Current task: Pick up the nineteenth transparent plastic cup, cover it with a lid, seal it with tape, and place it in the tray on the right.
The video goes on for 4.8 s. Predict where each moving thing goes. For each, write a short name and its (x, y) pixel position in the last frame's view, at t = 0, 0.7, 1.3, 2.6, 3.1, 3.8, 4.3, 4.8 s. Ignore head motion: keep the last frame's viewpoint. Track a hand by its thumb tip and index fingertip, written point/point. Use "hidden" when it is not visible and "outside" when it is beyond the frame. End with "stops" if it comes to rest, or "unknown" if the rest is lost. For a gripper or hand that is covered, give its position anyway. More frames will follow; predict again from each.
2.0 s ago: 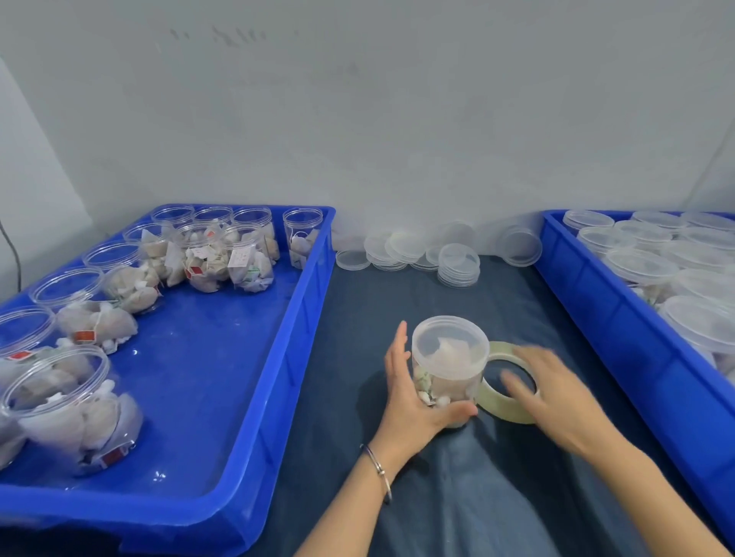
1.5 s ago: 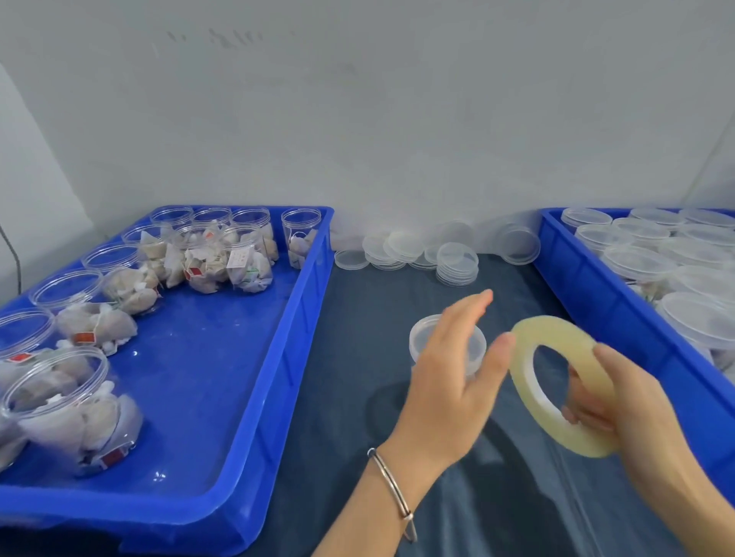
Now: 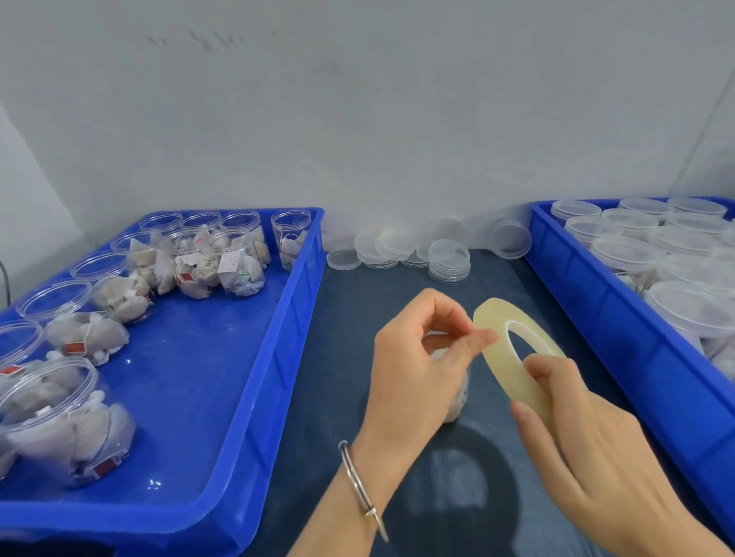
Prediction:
lidded clear plastic cup of tea bags: (450, 385) (450, 385) (450, 385) (450, 385) (450, 385) (450, 359) (419, 369) (418, 376)
yellowish tape roll: (525, 365) (561, 370) (555, 367) (533, 367) (526, 369) (522, 370) (512, 410) (548, 320)
left hand: (496, 331)/(478, 334) (398, 382)/(400, 388) (399, 375)/(398, 383) (399, 379)/(394, 387) (407, 355)/(407, 353) (478, 389)/(445, 328) (428, 397)/(408, 335) (429, 410)/(410, 348)
right hand: (508, 402)/(509, 366) (497, 382)/(479, 344) (491, 377)/(477, 342) (497, 391)/(470, 341) (499, 391)/(471, 341) (489, 371)/(483, 317) (525, 427)/(545, 444) (526, 336)/(570, 348)

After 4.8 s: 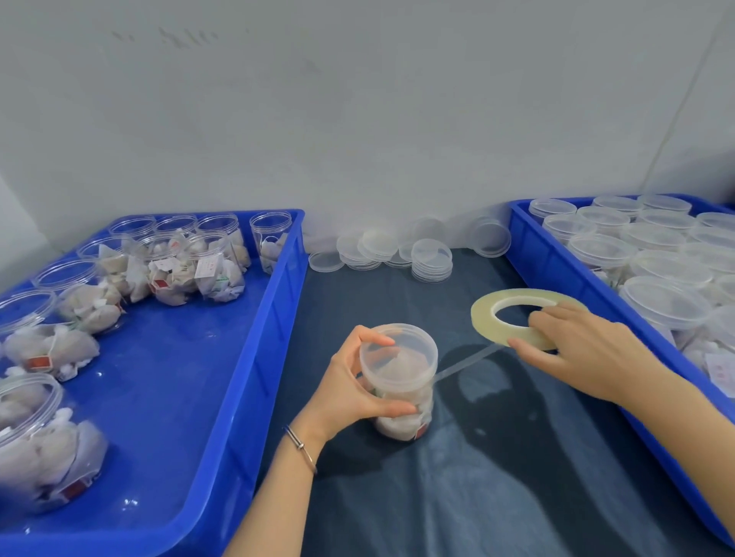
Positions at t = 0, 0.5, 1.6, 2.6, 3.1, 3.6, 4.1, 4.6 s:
lidded clear plastic cup of tea bags: (401, 382) (400, 382) (399, 378) (394, 377) (382, 367) (382, 361) (385, 365) (386, 351)
yellowish tape roll: (529, 318) (451, 288) (494, 316) (440, 316) (449, 314) (454, 324) (449, 327) (472, 326)
left hand: (415, 412)/(394, 350) (408, 414)/(392, 352) (439, 367)/(419, 313) (437, 353)/(428, 323) (413, 339)/(403, 315) (416, 331)/(403, 311) (418, 336)/(413, 316) (420, 327)/(415, 312)
right hand: (509, 334)/(551, 345) (430, 303)/(464, 312) (478, 337)/(501, 334) (427, 327)/(456, 340) (427, 328)/(453, 334) (426, 335)/(452, 348) (421, 330)/(454, 341) (428, 324)/(441, 318)

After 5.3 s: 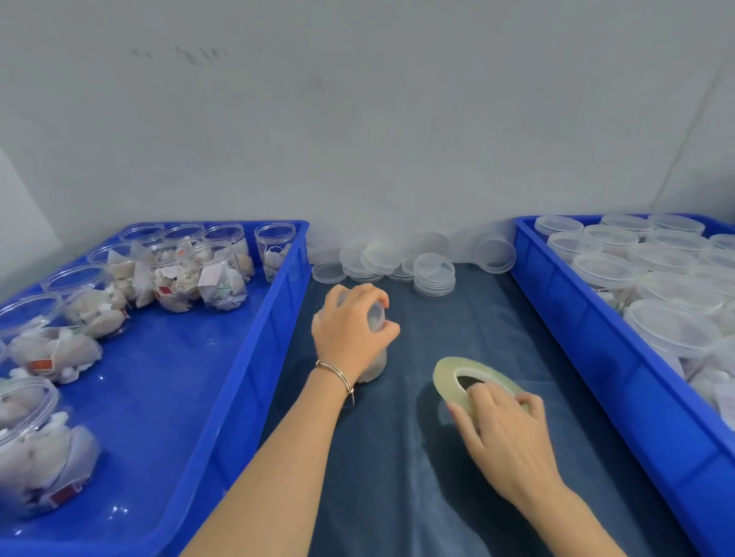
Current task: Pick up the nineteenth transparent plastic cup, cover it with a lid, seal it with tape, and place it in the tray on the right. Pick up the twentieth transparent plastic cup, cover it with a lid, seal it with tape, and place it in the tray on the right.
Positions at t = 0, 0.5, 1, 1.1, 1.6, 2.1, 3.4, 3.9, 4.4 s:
lidded clear plastic cup of tea bags: (363, 336) (454, 349) outside outside outside outside hidden hidden hidden
yellowish tape roll: (482, 390) (461, 385) stops
clear plastic cup of tea bags: (37, 448) (37, 448) (37, 448) (37, 448) (37, 448) (37, 448) (37, 448) (76, 424) (353, 332)
left hand: (390, 321)/(385, 307) (490, 331)/(485, 327) outside outside outside (731, 408)/(700, 340) (110, 377)/(97, 347) (63, 395)/(68, 380) (368, 345)/(361, 302)
right hand: (454, 397)/(468, 411) (445, 377)/(474, 279) outside outside outside (721, 380)/outside (171, 373)/(163, 335) (151, 389)/(154, 335) (310, 372)/(327, 309)

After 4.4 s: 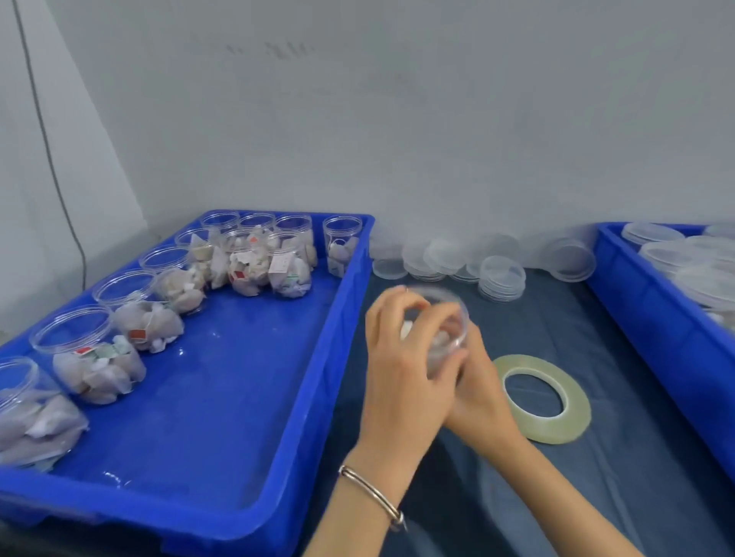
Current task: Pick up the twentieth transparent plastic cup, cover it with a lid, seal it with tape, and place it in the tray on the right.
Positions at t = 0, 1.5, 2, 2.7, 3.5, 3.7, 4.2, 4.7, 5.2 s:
yellowish tape roll: (536, 397) (536, 397) (536, 397) (536, 397) (536, 397) (536, 397) (536, 397) (536, 397) (664, 455)
clear plastic cup of tea bags: (434, 333) (466, 394) (468, 393) (467, 389) (482, 427) (483, 421) (489, 417) (500, 413) (511, 417)
translucent round plastic lid: (502, 271) (483, 291) (429, 314) (480, 310) (488, 390) (491, 385) (495, 384) (498, 381) (514, 385)
left hand: (459, 348)/(459, 304) (498, 432)/(462, 359) (499, 429)/(461, 358) (498, 426)/(456, 361) (510, 439)/(521, 406) (504, 413)/(510, 389) (510, 404)/(533, 432) (545, 459)/(490, 362) (509, 390)/(507, 354)
right hand: (401, 370)/(423, 308) (493, 301)/(523, 273) (466, 316)/(448, 300) (470, 316)/(453, 304) (446, 436)/(464, 402) (459, 424)/(456, 360) (467, 393)/(467, 379) (551, 349)/(535, 318) (657, 412)/(669, 462)

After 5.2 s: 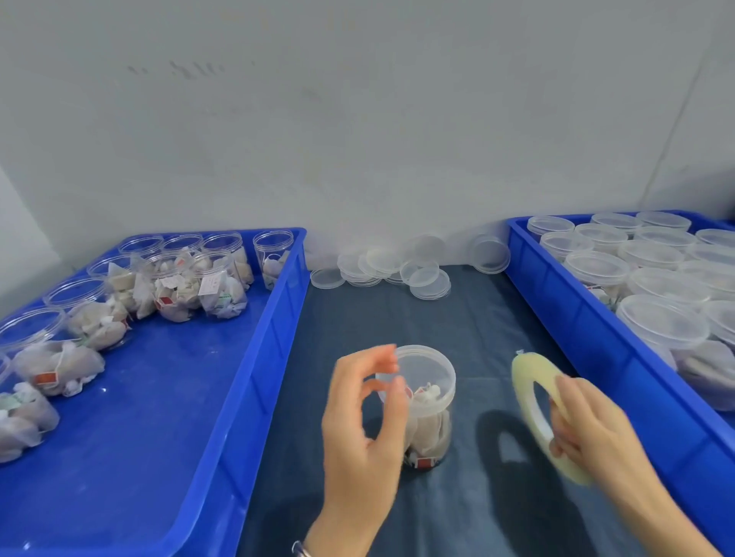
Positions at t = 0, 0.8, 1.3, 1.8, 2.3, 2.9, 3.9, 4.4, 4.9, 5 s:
yellowish tape roll: (554, 417) (542, 453) (565, 406) (541, 393) (534, 392) (527, 394) (535, 397) (514, 334) (453, 326) (456, 331)
left hand: (404, 379)/(401, 347) (476, 388)/(484, 392) (408, 425)/(416, 458) (394, 433)/(392, 430) (391, 425)/(389, 418) (395, 404)/(385, 386) (448, 430)/(410, 372) (441, 430)/(409, 371) (423, 437)/(407, 372) (418, 438)/(413, 370)
right hand: (542, 380)/(554, 422) (529, 501)/(532, 475) (511, 445)/(480, 384) (472, 416)/(454, 375) (465, 405)/(451, 381) (464, 408)/(451, 388) (533, 435)/(559, 420) (493, 350)/(525, 357) (438, 345)/(465, 351) (445, 347)/(469, 357)

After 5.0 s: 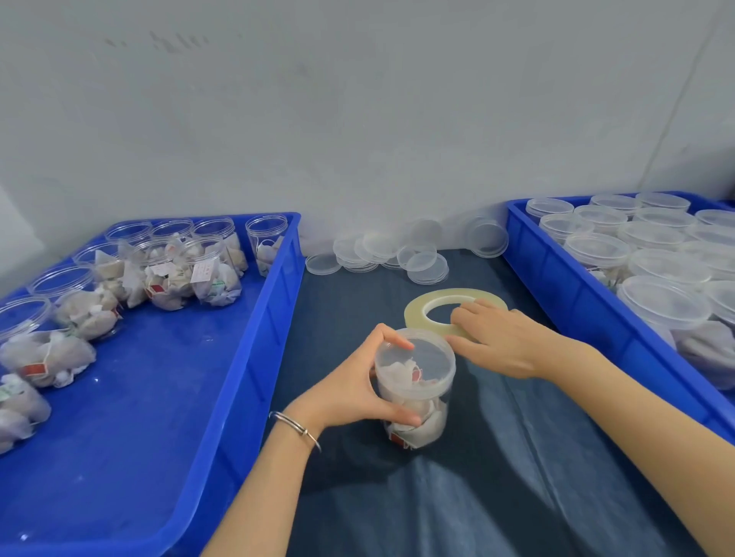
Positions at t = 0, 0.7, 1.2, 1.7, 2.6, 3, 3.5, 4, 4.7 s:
yellowish tape roll: (456, 315) (494, 339) (497, 319) (487, 315) (480, 318) (486, 319) (522, 322) (526, 298) (529, 316)
clear plastic cup of tea bags: (415, 388) (409, 394) (419, 400) (416, 391) (424, 388) (424, 374) (427, 353) (445, 351) (445, 359)
translucent round plastic lid: (415, 359) (409, 363) (418, 371) (413, 357) (423, 352) (431, 342) (440, 331) (450, 319) (449, 326)
left hand: (419, 423)/(414, 355) (459, 394)/(436, 335) (429, 423)/(460, 369) (460, 375)/(420, 309) (460, 346)/(444, 328) (454, 355)/(452, 335) (465, 324)/(457, 316) (479, 326)/(475, 319) (485, 332)/(475, 314)
right hand: (445, 331)/(470, 340) (484, 364)/(511, 361) (481, 339)/(508, 340) (471, 336)/(502, 342) (461, 339)/(483, 342) (464, 340)/(490, 349) (477, 330)/(502, 346) (489, 315)/(512, 326) (492, 327)/(519, 343)

